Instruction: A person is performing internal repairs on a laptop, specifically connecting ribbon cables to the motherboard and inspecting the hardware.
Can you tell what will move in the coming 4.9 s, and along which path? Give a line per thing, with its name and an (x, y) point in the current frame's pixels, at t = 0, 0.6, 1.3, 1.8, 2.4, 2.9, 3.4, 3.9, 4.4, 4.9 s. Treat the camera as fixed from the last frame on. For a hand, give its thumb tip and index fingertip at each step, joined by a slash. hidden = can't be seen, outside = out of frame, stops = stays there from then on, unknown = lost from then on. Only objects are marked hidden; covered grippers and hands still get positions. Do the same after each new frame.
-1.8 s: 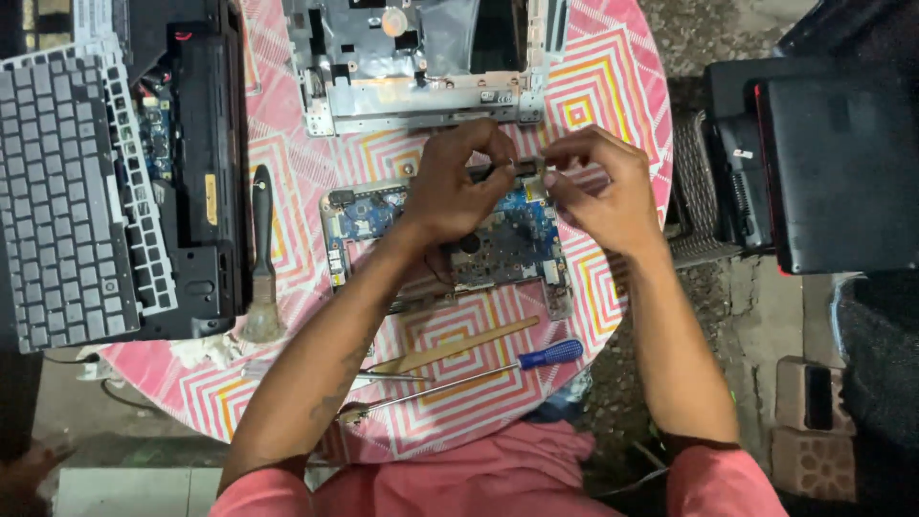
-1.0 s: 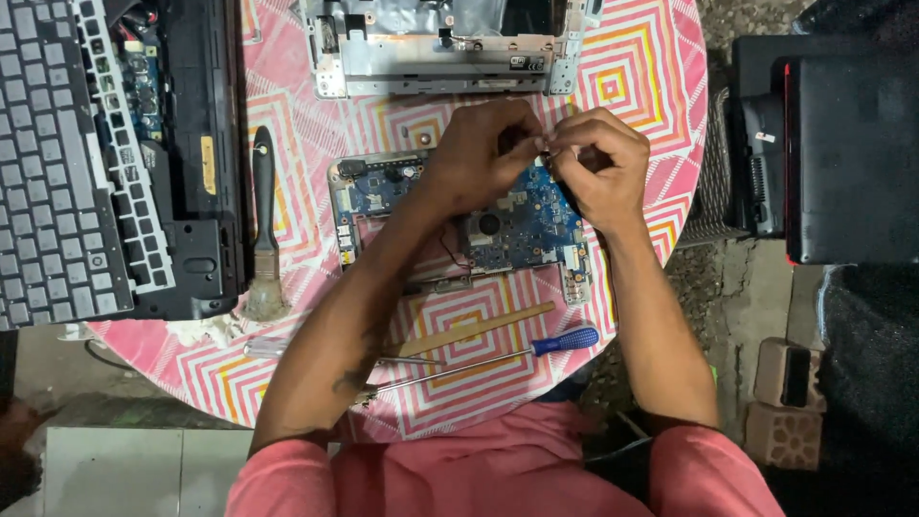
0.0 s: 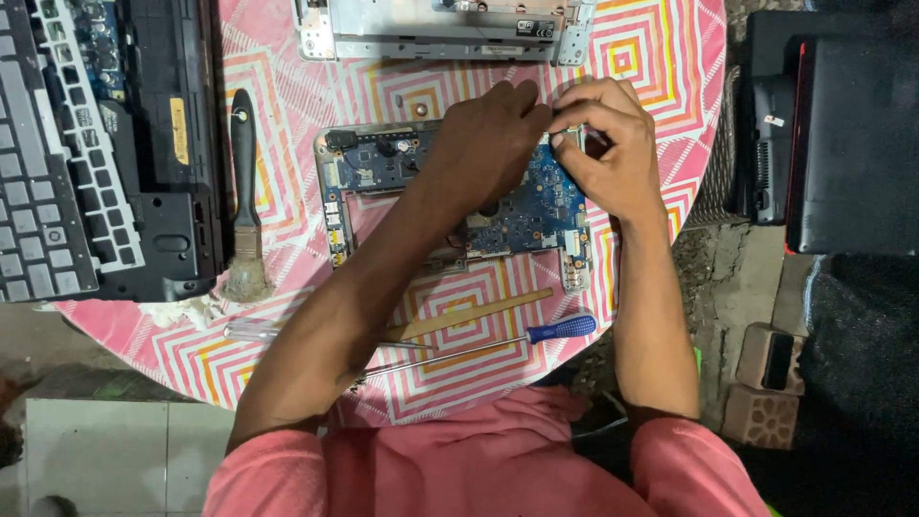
left hand: (525, 129)/(534, 118) (534, 133)/(534, 121) (535, 130)/(533, 123) (540, 129)/(535, 125) (536, 127)/(532, 118) (541, 127)/(530, 123) (543, 126)/(534, 122) (544, 127)/(535, 130) (528, 128)/(530, 133) (542, 107)/(566, 93)
right hand: (557, 136)/(554, 131) (555, 141)/(552, 129) (556, 138)/(553, 134) (554, 138)/(552, 135) (547, 140)/(550, 134) (550, 139)/(551, 132) (570, 132)/(571, 131) (593, 133)/(591, 132) (589, 134)/(588, 135) (585, 137)/(590, 128)

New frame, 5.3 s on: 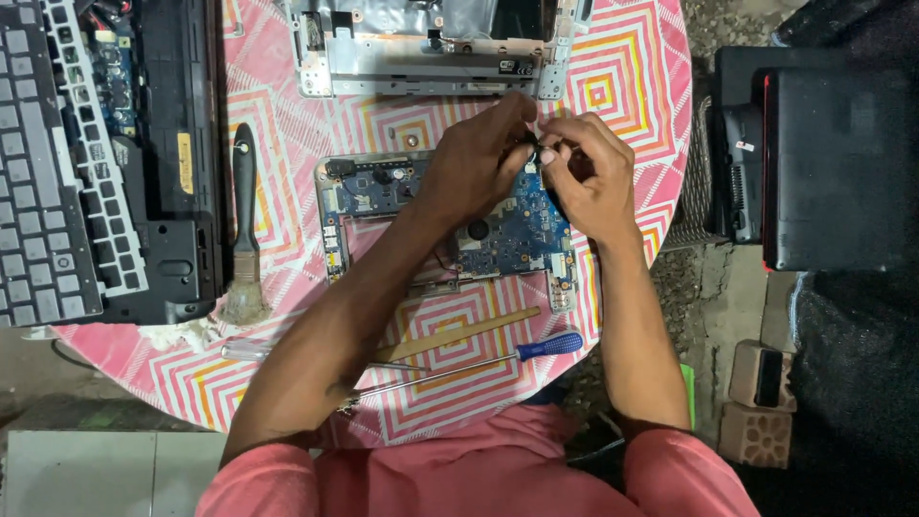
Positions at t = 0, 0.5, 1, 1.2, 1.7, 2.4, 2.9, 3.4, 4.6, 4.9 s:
left hand: (529, 146)/(538, 113) (537, 147)/(533, 147) (527, 149)/(532, 145) (525, 150)/(529, 148) (526, 162)/(524, 159) (515, 158)/(527, 151) (509, 160)/(532, 141) (518, 162)/(541, 139) (514, 159)/(528, 147) (521, 160)/(534, 153)
right hand: (545, 147)/(542, 131) (554, 145)/(552, 142) (554, 150)/(552, 150) (548, 150)/(549, 151) (555, 154)/(552, 148) (556, 157)/(548, 149) (554, 157)/(545, 148) (553, 159)/(551, 155) (568, 144)/(555, 137) (560, 147)/(553, 138)

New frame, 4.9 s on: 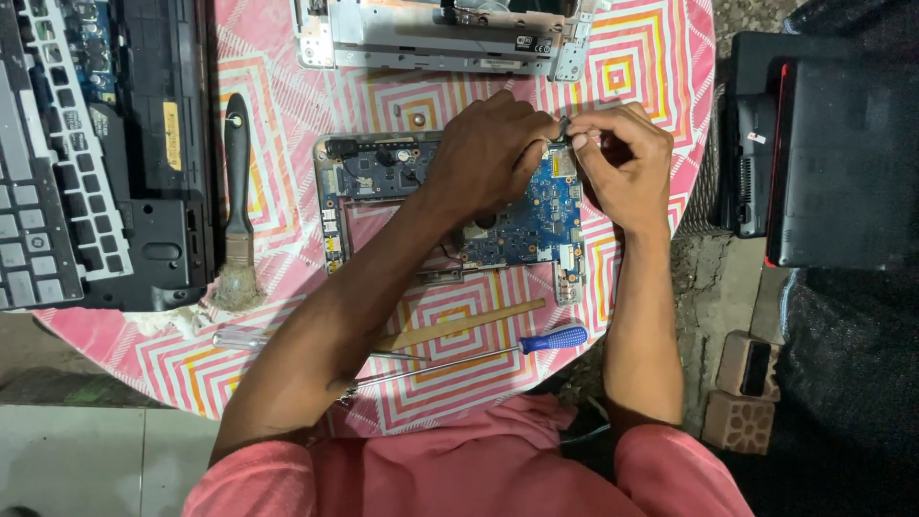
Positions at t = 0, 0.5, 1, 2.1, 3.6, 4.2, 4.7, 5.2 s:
blue laptop motherboard: (498, 217) (498, 217) (498, 217) (498, 217) (498, 217) (498, 217) (498, 217) (478, 193)
left hand: (536, 146)/(550, 140) (530, 155)/(577, 136) (540, 154)/(565, 137) (532, 122)/(529, 105) (441, 201)/(452, 155) (434, 194)/(440, 158) stops
right hand: (578, 134)/(571, 124) (551, 149)/(564, 116) (592, 119)/(582, 102) (591, 137)/(580, 126) (601, 142)/(598, 125) (577, 295)/(582, 240) (564, 283)/(576, 247) (565, 269)/(577, 229)

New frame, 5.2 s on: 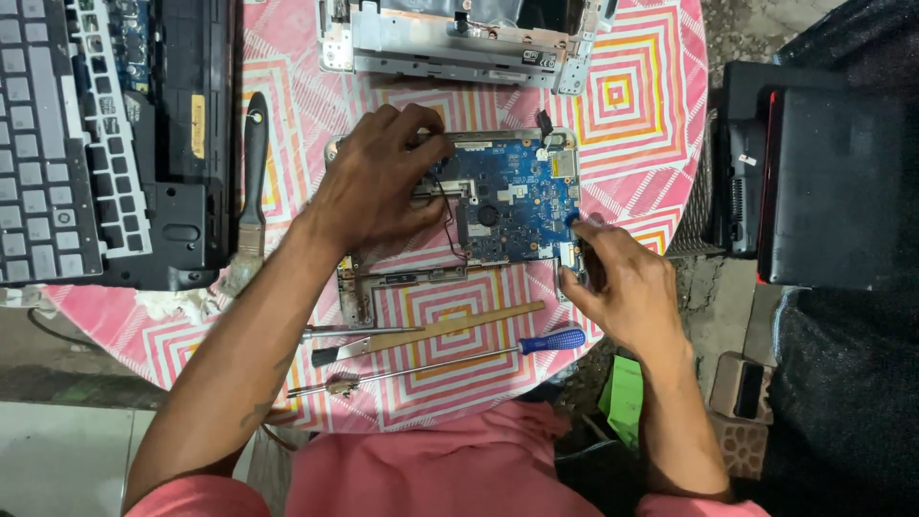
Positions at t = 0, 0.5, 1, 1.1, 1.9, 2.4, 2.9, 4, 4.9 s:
blue laptop motherboard: (482, 191) (483, 193) (485, 189) (486, 186) (483, 188) (481, 187) (478, 187) (454, 178) (478, 230)
left hand: (445, 193)/(444, 153) (450, 194)/(448, 159) (449, 190)/(450, 159) (449, 195)/(453, 157) (421, 145)/(433, 137) (352, 204)/(343, 179) (470, 231)/(455, 223) (441, 207)/(435, 211) (471, 195)/(469, 192)
right hand: (563, 269)/(575, 231) (566, 266)/(569, 239) (572, 262)/(577, 259) (571, 262)/(577, 259) (569, 255)/(575, 258) (568, 255)/(577, 257) (568, 255)/(577, 258) (585, 259)/(592, 252) (606, 202)/(596, 207)

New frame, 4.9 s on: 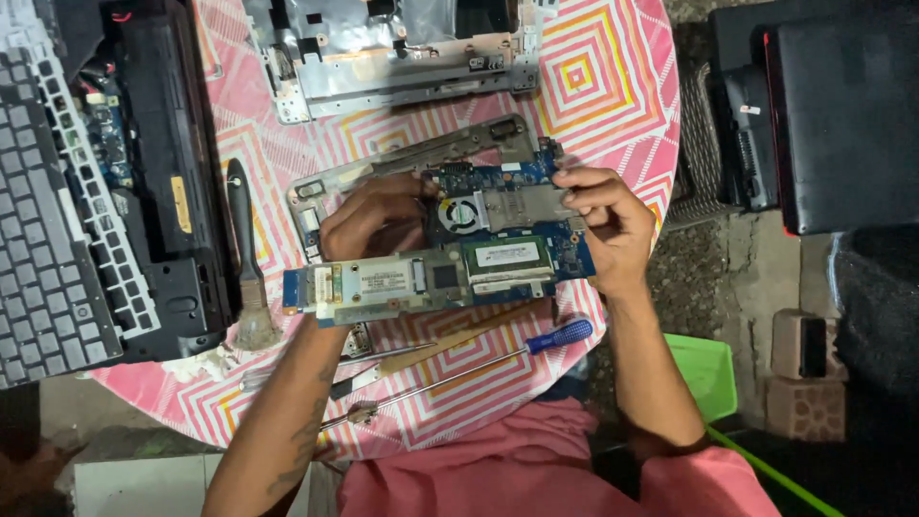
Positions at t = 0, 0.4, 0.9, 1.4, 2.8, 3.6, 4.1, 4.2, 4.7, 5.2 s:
left hand: (430, 218)/(427, 215) (428, 216)/(426, 218) (429, 227)/(425, 217) (431, 233)/(426, 217) stops
right hand: (568, 194)/(560, 201) (572, 203)/(557, 207) (587, 197)/(577, 212) (580, 192)/(577, 208) (578, 208)/(562, 208) (573, 215)/(563, 209) (562, 224)/(565, 210) (571, 234)/(564, 208) (557, 219)/(565, 211) (570, 214)/(566, 209)

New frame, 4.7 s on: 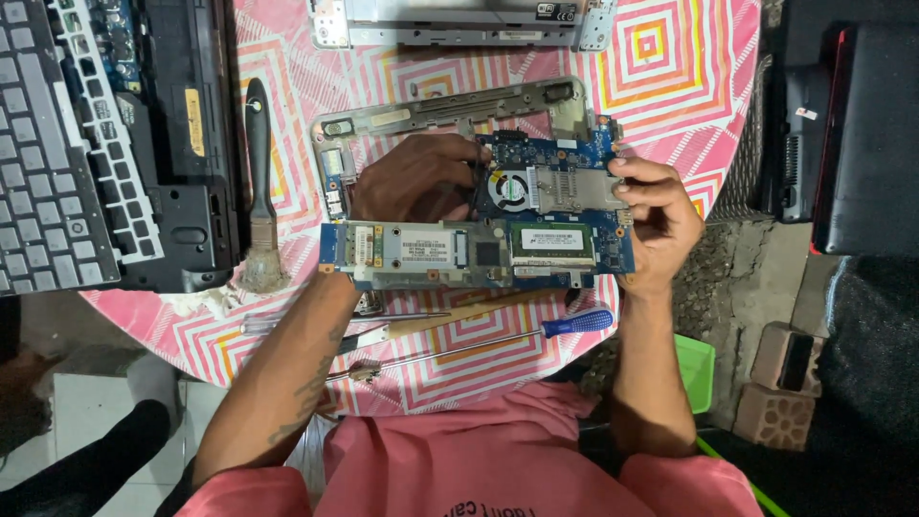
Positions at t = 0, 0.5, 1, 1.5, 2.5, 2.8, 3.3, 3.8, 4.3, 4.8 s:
blue laptop motherboard: (497, 217) (500, 217) (547, 241) (600, 170) (540, 168) (517, 165) (498, 162) (503, 160) (494, 157) (494, 156)
left hand: (475, 203)/(474, 186) (481, 201)/(478, 182) (472, 245)/(490, 236) (453, 265)/(458, 221) (409, 314)/(421, 298) (461, 353)/(465, 336) (454, 349)/(457, 341) (452, 349)/(454, 335) (466, 352)/(450, 328) (364, 244)/(356, 245)
right hand: (609, 206)/(617, 197) (625, 202)/(619, 195) (657, 237)/(678, 206) (722, 218)/(720, 204) (668, 198)/(664, 199) (644, 191)/(637, 188) (619, 178)/(618, 185) (621, 175)/(619, 179) (610, 171)/(611, 178) (608, 171)/(611, 168)

